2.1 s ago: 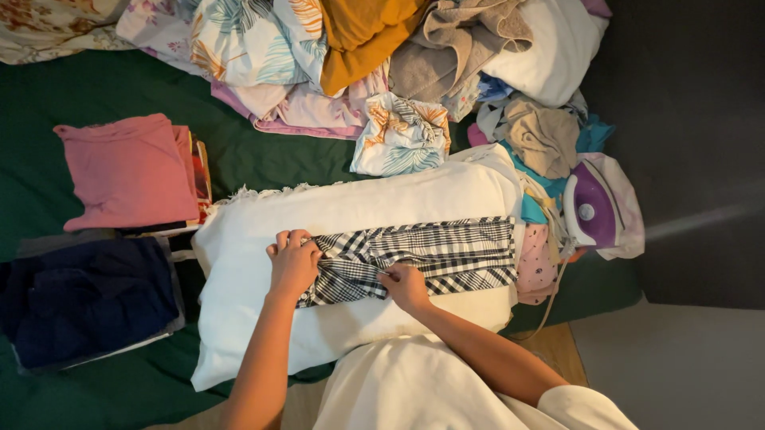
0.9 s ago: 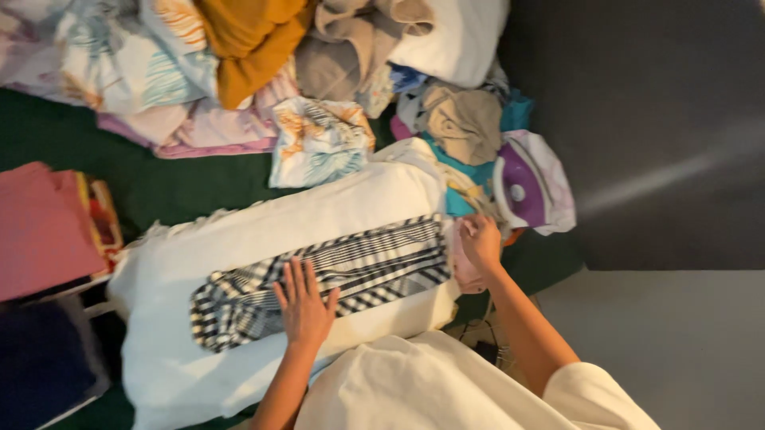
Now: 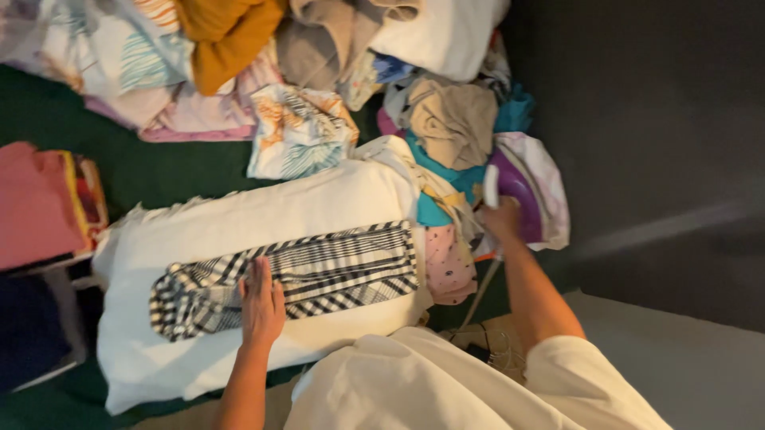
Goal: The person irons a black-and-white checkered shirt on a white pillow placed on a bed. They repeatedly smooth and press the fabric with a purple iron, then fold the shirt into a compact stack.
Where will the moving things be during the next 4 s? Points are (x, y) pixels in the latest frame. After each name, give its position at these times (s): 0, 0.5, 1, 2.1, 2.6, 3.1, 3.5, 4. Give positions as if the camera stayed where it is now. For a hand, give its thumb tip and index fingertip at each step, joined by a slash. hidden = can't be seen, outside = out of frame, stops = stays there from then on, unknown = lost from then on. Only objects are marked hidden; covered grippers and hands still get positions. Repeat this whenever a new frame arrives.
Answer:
purple and white iron: (514, 198) (461, 253) (218, 323) (234, 319) (337, 293) (245, 319) (245, 299) (253, 298)
left hand: (279, 283)/(268, 257) (263, 285)/(276, 271) (272, 290)/(265, 262) (273, 296)/(257, 266) (272, 296)/(256, 266) (276, 296)/(261, 265) (278, 294)/(265, 263) (280, 292)/(266, 261)
right hand: (481, 206)/(494, 201) (483, 251)/(494, 241) (263, 296)/(260, 263) (264, 305)/(269, 272) (373, 271)/(387, 244) (279, 300)/(282, 268) (288, 283)/(289, 253) (286, 283)/(290, 253)

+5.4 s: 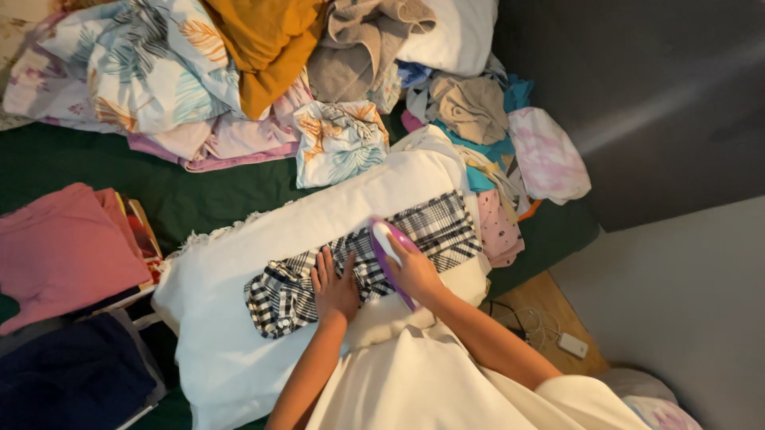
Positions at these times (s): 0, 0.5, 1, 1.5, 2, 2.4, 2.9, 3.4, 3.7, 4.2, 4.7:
purple and white iron: (394, 259) (409, 257) (443, 242) (479, 237) (308, 296) (311, 296) (322, 303) (394, 265) (462, 249) (537, 194) (531, 177)
left hand: (353, 276)/(350, 252) (351, 276)/(350, 251) (349, 275)/(350, 251) (343, 276)/(338, 252) (279, 282)/(272, 272) (277, 287)/(274, 279) (276, 284)/(275, 277) (331, 276)/(320, 253) (348, 286)/(335, 259) (400, 259)/(384, 229) (449, 237)/(443, 204)
right hand: (388, 261)/(387, 236) (404, 259)/(405, 233) (445, 244)/(450, 219) (477, 233)/(486, 207) (311, 294)/(298, 269) (303, 296)/(292, 270) (316, 305)/(304, 279) (406, 273)/(399, 241) (468, 253)/(465, 225) (530, 213)/(537, 182) (512, 191)/(508, 169)

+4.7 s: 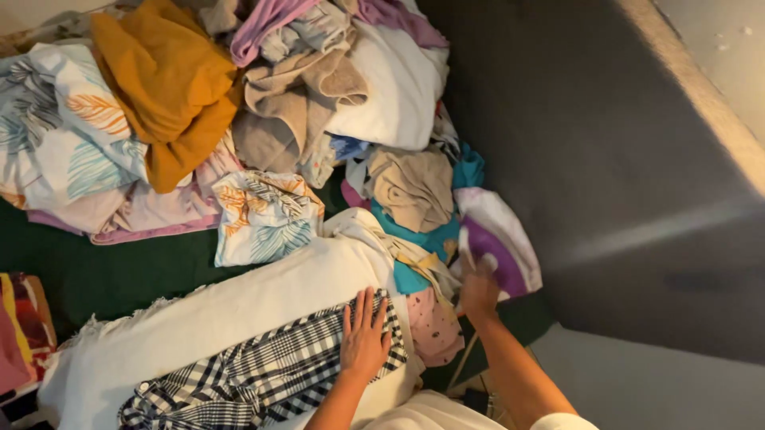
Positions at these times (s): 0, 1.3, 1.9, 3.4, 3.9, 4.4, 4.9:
black-and-white checkered shirt: (265, 370) (265, 370) (268, 385) (242, 394) (212, 417) (193, 416) (172, 425)
left hand: (389, 335)/(383, 298) (367, 355)/(352, 322) (351, 351)/(339, 324) (327, 370)/(306, 344) (268, 369)/(281, 353) (214, 386)/(217, 373) (171, 410)/(181, 395)
right hand: (468, 275)/(465, 250) (394, 320)/(402, 322) (379, 332)/(397, 322) (342, 354)/(359, 319) (295, 389)/(303, 360) (227, 411)/(223, 390) (202, 416)/(204, 372)

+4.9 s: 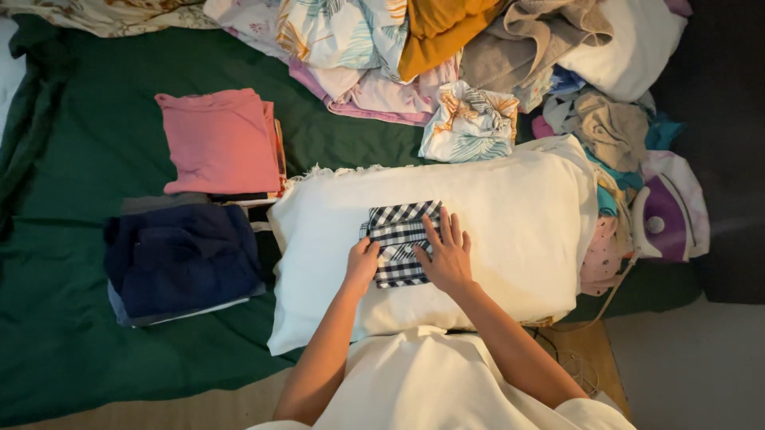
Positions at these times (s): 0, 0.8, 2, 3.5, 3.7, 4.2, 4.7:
black-and-white checkered shirt: (403, 244) (395, 251) (409, 257) (400, 227) (420, 220) (405, 254) (410, 283)
left hand: (376, 244)/(374, 241) (377, 247)/(383, 215) (404, 257)/(381, 222) (375, 207)/(397, 214) (393, 210)/(400, 217) (377, 251)/(366, 246) (383, 286)/(376, 276)
right hand: (415, 250)/(424, 216) (399, 251)/(403, 221) (420, 243)/(427, 221) (417, 259)/(415, 236) (419, 269)/(404, 247) (427, 261)/(456, 242) (426, 287)/(433, 285)

